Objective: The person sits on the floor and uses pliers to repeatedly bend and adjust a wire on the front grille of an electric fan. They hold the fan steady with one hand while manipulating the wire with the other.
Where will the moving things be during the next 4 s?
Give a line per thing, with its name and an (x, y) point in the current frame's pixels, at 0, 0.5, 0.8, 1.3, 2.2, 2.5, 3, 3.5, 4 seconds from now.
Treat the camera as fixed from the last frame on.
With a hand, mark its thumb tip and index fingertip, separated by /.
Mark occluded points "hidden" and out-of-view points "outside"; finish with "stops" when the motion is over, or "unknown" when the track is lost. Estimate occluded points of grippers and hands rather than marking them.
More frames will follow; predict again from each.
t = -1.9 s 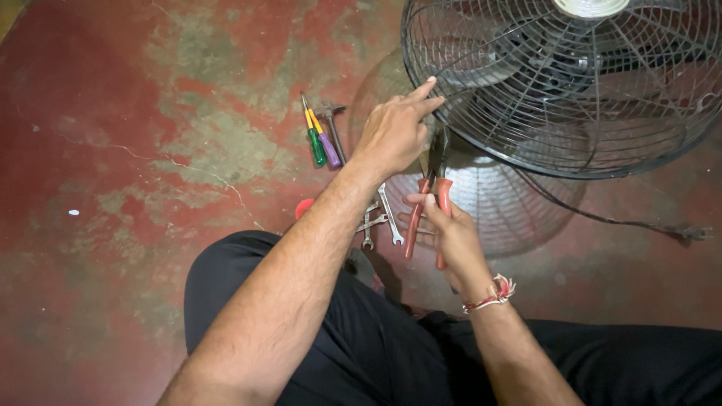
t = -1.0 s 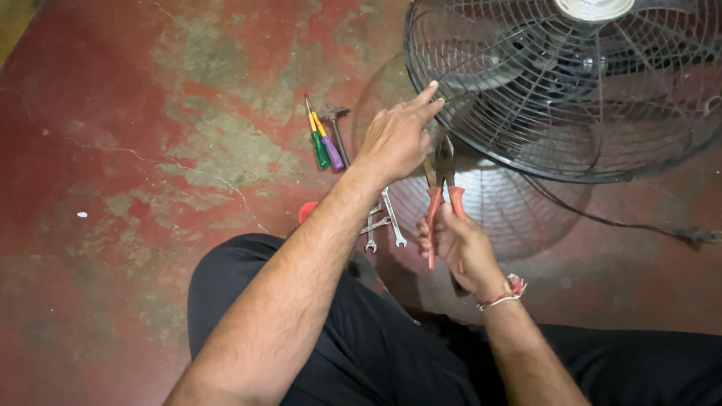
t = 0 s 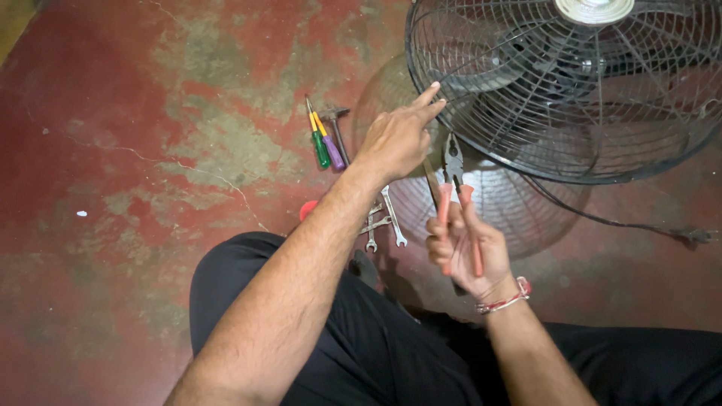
right hand: (473, 202)/(458, 225) (437, 206)/(430, 195) (441, 205)/(450, 186) (442, 205)/(450, 187) (435, 207)/(438, 204) (453, 194)/(462, 190) (449, 216)/(432, 198) (465, 192)/(436, 177) (467, 185)/(437, 169)

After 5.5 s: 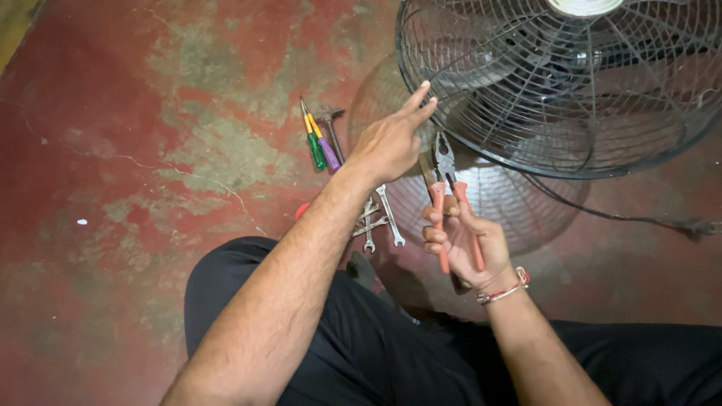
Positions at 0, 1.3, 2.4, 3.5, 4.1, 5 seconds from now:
right hand: (464, 201)/(455, 209) (447, 212)/(466, 210) (447, 213)/(450, 209) (449, 234)/(434, 223) (450, 212)/(486, 200) (439, 215)/(421, 225)

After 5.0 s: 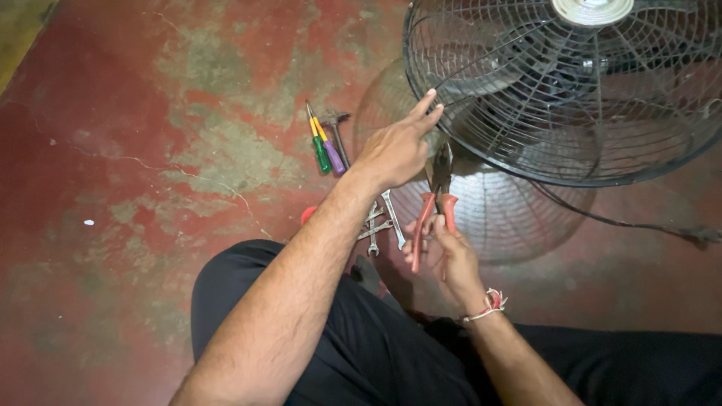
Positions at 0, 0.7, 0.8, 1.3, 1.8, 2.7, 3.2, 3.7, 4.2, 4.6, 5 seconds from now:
red-handled pliers: (439, 197) (450, 197) (457, 191) (450, 193) (455, 195) (448, 199) (445, 197) (440, 197) (435, 197) (444, 196) (436, 201)
left hand: (416, 146)/(438, 108) (420, 146)/(440, 104) (420, 146)/(440, 105) (418, 144)/(439, 103) (440, 138)/(442, 140) (432, 140)/(437, 137) (435, 139)/(437, 138) (434, 140)/(437, 133) (431, 136)/(435, 104) (428, 136)/(435, 102) (422, 139)/(435, 99)
right hand: (442, 219)/(424, 229) (435, 220)/(447, 199) (440, 215)/(452, 192) (444, 223)/(447, 200) (443, 219)/(439, 219) (441, 219)/(431, 212) (437, 219)/(426, 214) (435, 220)/(423, 219) (438, 211)/(426, 221) (464, 205)/(450, 224) (435, 219)/(412, 221)

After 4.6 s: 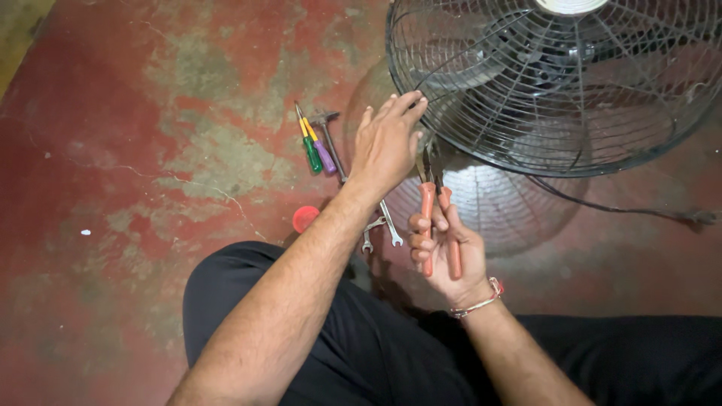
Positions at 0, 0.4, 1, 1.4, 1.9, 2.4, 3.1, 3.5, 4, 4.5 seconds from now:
right hand: (456, 203)/(443, 222) (428, 218)/(406, 221) (430, 212)/(405, 211) (443, 205)/(433, 226) (457, 208)/(448, 232) (453, 210)/(443, 232) (427, 219)/(437, 192) (427, 215)/(440, 187) (414, 214)/(406, 211) (417, 220)/(426, 204)

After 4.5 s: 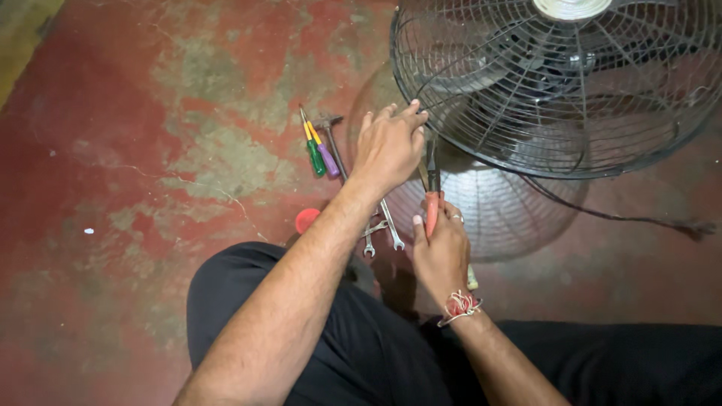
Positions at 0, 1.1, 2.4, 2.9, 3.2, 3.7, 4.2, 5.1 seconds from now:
red-handled pliers: (433, 192) (437, 192) (442, 182) (448, 182) (448, 184) (440, 200) (442, 194) (444, 190)
left hand: (419, 131)/(424, 114) (412, 142)/(425, 113) (412, 140)/(426, 112) (411, 138)/(426, 112) (412, 140)/(426, 112) (406, 146)/(427, 115) (412, 138)/(426, 112) (425, 131)/(423, 132)
right hand: (419, 220)/(428, 205) (453, 204)/(440, 211) (429, 208)/(432, 187) (440, 205)/(445, 188) (441, 209)/(445, 188) (444, 221)/(432, 219) (436, 211)/(423, 199) (431, 215)/(426, 200)

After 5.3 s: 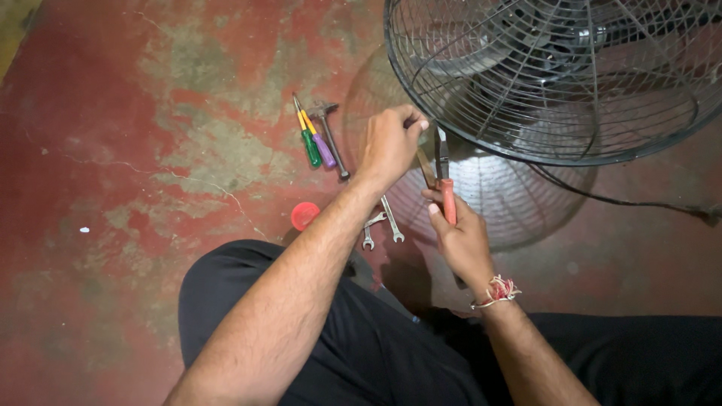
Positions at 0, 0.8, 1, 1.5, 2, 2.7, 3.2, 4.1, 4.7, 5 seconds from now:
red-handled pliers: (444, 183) (439, 182) (437, 181) (429, 186) (447, 191) (449, 196) (447, 194) (446, 184) stops
left hand: (423, 122)/(422, 120) (427, 125)/(425, 121) (427, 124)/(423, 121) (427, 123)/(425, 120) (409, 124)/(419, 86) (405, 134)/(422, 89) (422, 130)/(419, 123) (424, 126)/(423, 130) (420, 123)/(418, 121) (421, 124)/(418, 122)
right hand: (433, 209)/(428, 193) (424, 209)/(423, 192) (420, 204)/(419, 188) (421, 204)/(413, 205) (464, 206)/(451, 200) (465, 212)/(462, 214) (439, 212)/(429, 203) (434, 210)/(426, 198) stops

